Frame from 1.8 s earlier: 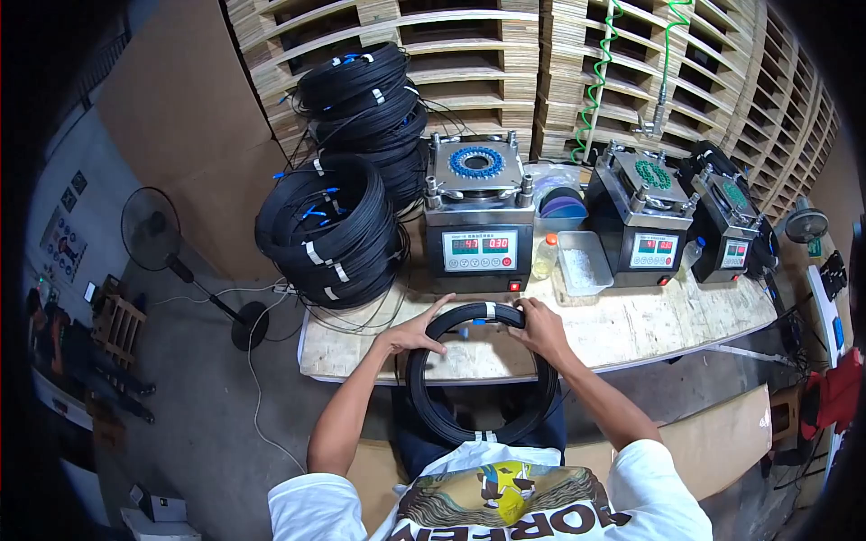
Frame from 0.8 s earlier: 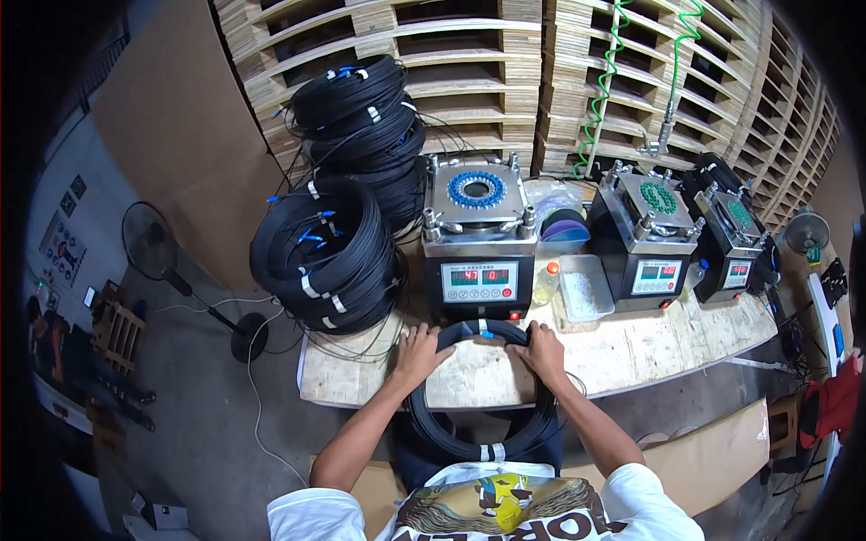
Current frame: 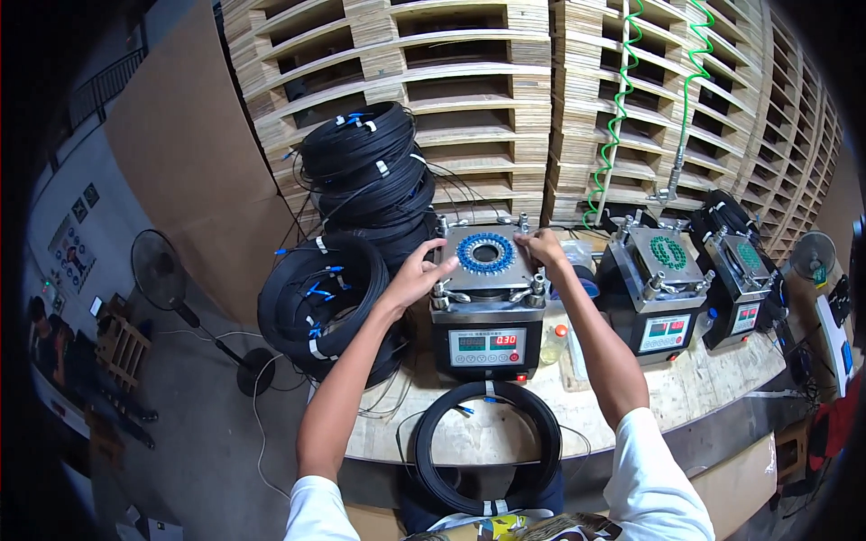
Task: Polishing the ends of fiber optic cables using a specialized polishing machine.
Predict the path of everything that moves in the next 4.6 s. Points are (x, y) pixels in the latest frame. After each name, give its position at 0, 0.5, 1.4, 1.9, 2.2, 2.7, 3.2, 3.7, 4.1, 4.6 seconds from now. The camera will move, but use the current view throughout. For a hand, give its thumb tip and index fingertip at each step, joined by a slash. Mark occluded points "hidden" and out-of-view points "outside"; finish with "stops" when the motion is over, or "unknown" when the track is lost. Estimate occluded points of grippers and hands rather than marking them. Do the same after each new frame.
square metal polishing fixture with blue ring: (486, 254) (458, 203) (447, 215) (438, 209) (431, 210) (438, 211) stops
metal spray gun on green hose: (668, 191) (668, 191) (668, 191) (668, 191) (668, 191) (678, 196) (632, 199) (522, 245) (535, 238) (525, 251)
left hand: (455, 263)/(446, 246) (428, 237)/(426, 230) (438, 250)/(431, 251) (437, 247)/(430, 263) (425, 246)/(417, 265) (430, 247)/(432, 254) stops
right hand: (513, 233)/(522, 252) (494, 160)/(503, 180) (463, 169)/(476, 189) (459, 182)/(463, 183) (576, 198)/(574, 199) (666, 191)/(683, 185) (624, 199)/(613, 169) (510, 246)/(503, 231) (527, 237)/(524, 231) (517, 247)/(517, 241)

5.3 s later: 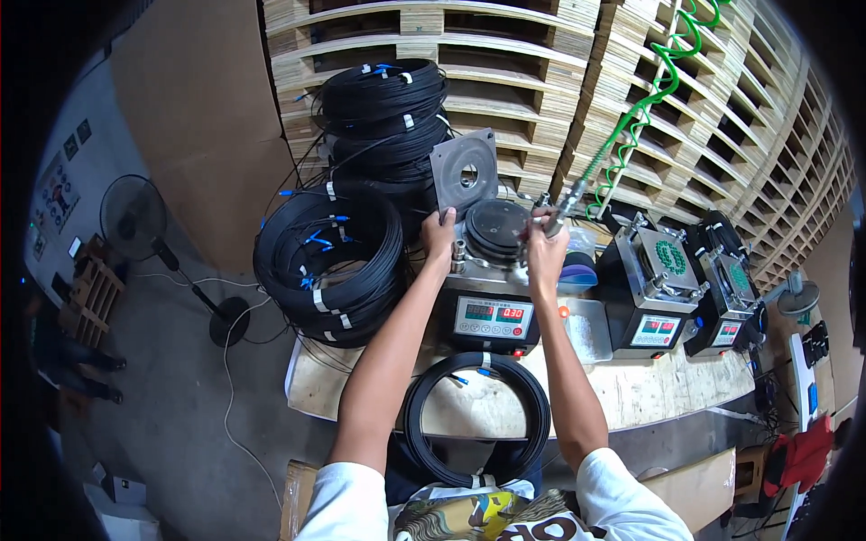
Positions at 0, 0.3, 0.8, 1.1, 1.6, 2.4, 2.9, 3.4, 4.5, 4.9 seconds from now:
metal spray gun on green hose: (547, 226) (538, 213) (508, 174) (537, 176) (593, 187) (618, 246) (590, 229) (536, 226) (577, 189) (611, 221)
dark round polishing pad: (497, 223) (497, 223) (497, 223) (497, 223) (497, 223) (503, 225) (480, 192) (472, 179) (470, 185) (505, 222)
left hand: (452, 208)/(449, 215) (451, 216)/(447, 219) (452, 221)/(447, 219) (454, 220)/(454, 215) (444, 208)/(432, 197) (500, 246)/(516, 237) (484, 206)/(495, 179) (484, 207)/(482, 193) (470, 197)/(467, 186) (489, 224)/(501, 211)
right hand: (531, 219)/(531, 217) (524, 209)/(525, 202) (498, 163)/(501, 156) (519, 168)/(523, 160) (583, 179)/(583, 169) (594, 241)/(596, 223) (565, 224)/(567, 209) (514, 222)/(521, 211) (555, 184)/(563, 171) (594, 214)/(599, 200)

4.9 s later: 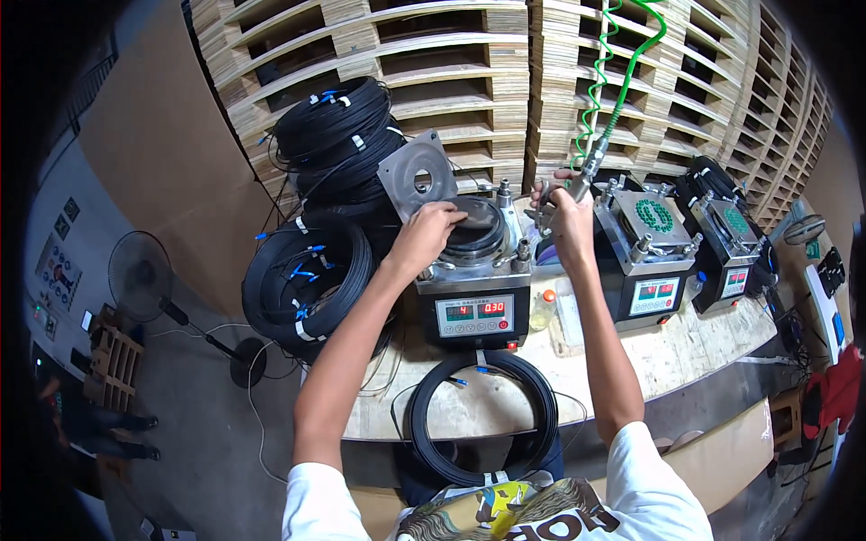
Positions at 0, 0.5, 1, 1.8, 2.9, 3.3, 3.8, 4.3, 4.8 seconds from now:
metal spray gun on green hose: (568, 193) (595, 195) (628, 157) (651, 158) stops
small clear bottle with orange cap: (543, 310) (543, 310) (543, 310) (543, 310) (504, 212) (451, 214) (480, 216) (526, 183) (550, 298)
left hand: (451, 225)/(461, 209) (456, 241)/(464, 228) (383, 211)/(378, 210) (403, 214)/(406, 220) (416, 218)/(418, 232) stops
right hand: (552, 190)/(556, 174) (582, 198)/(583, 181) (615, 149)/(625, 160) (609, 212)/(604, 199) (522, 225)/(511, 195) (478, 215)/(464, 197) (500, 222)/(486, 197) (517, 205)/(527, 183) (540, 311)/(554, 280)

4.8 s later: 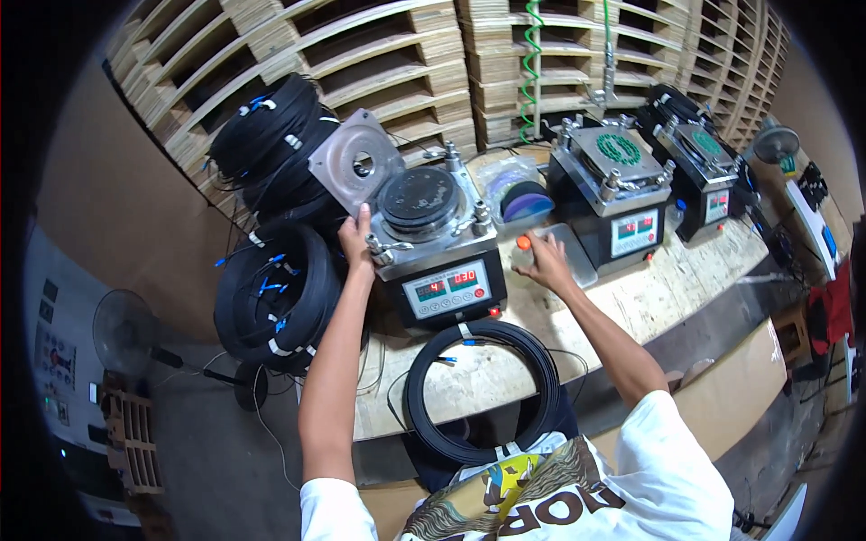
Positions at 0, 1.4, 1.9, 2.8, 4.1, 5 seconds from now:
square metal polishing fixture with blue ring: (359, 162) (415, 167) (412, 189) (418, 200) stops
left hand: (366, 204)/(371, 222) (384, 201)/(372, 175) (377, 210)/(364, 191) (379, 215)/(371, 203) (431, 372)/(411, 358) (366, 359)/(364, 352)
right hand: (516, 271)/(524, 237) (449, 146)/(454, 121) (451, 175)/(451, 160) (453, 186)/(460, 174) (512, 350)/(516, 323) (537, 304)/(533, 298)

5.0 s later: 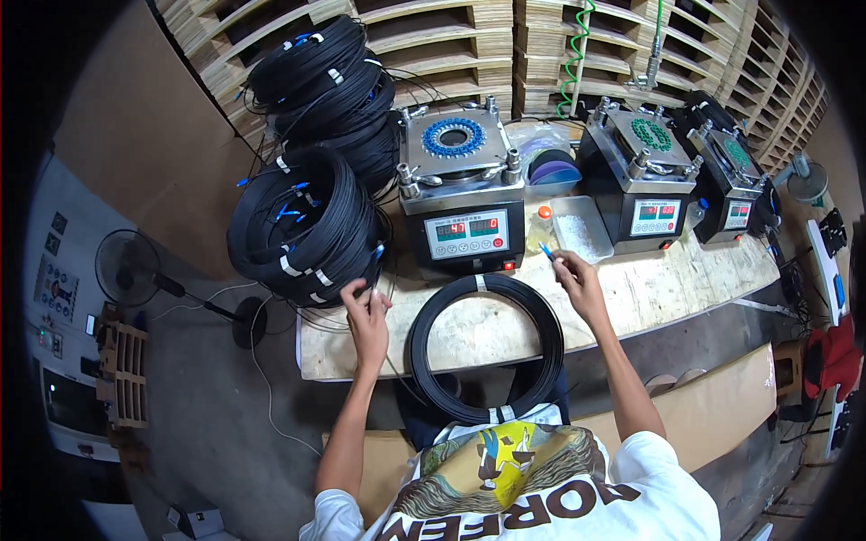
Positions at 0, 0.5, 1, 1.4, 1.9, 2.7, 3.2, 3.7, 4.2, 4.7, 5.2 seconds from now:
black fiber cable coil with blue connectors: (486, 348) (490, 349) (495, 341) (495, 334) (498, 332) (511, 333) (515, 338) (507, 336) (493, 335) stops
tiny translucent dust cap: hidden hidden hidden hidden hidden hidden hidden (569, 236) (550, 242) (523, 275) (520, 279)
left hand: (379, 290)/(378, 283) (484, 283)/(475, 280) (485, 265)/(495, 262) (491, 272)/(496, 263) (488, 273)/(491, 265) (491, 279)/(495, 272) (492, 281)/(500, 285) (492, 288)/(499, 289) (500, 286)/(505, 281) (511, 287)/(517, 281) (510, 290)/(517, 285)
right hand: (556, 265)/(553, 259) (497, 270)/(499, 263) (493, 285)/(489, 279) (494, 282)/(497, 280) (494, 285)/(492, 283) (494, 295)/(488, 286) (572, 250)/(572, 241) (574, 244)/(570, 240) (554, 250)/(550, 243) (533, 277)/(530, 270) (531, 281)/(527, 274)

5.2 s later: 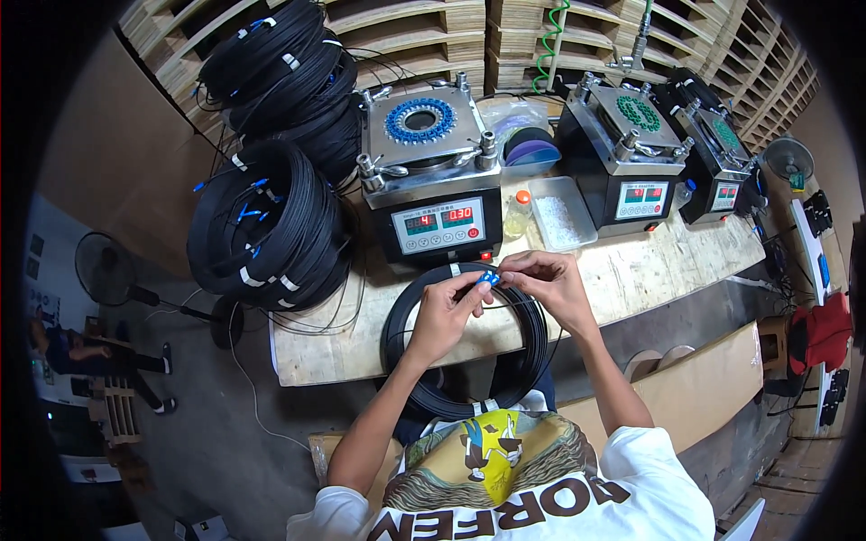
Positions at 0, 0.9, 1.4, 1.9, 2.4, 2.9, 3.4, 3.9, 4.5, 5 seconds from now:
black fiber cable coil with blue connectors: (465, 341) (483, 339) (476, 339) (467, 337) stops
tiny translucent dust cap: hidden hidden (546, 209) (525, 242) (500, 275) (495, 276) (488, 278) hidden hidden hidden
left hand: (486, 287)/(493, 280) (479, 296)/(483, 291) (479, 295)/(481, 288) (490, 290)/(492, 283) (495, 293)/(495, 282) (491, 290)/(494, 283) (487, 288)/(491, 282) (439, 270)/(440, 259) (381, 290)/(379, 286) (408, 302)/(393, 295)
right hand: (509, 277)/(504, 268) (558, 223)/(551, 215) (556, 221)/(549, 212) (539, 244)/(530, 239) (507, 277)/(502, 266) (505, 284)/(499, 272) (500, 283)/(492, 269) (489, 284)/(485, 277) (534, 281)/(527, 272) (536, 279)/(530, 275)

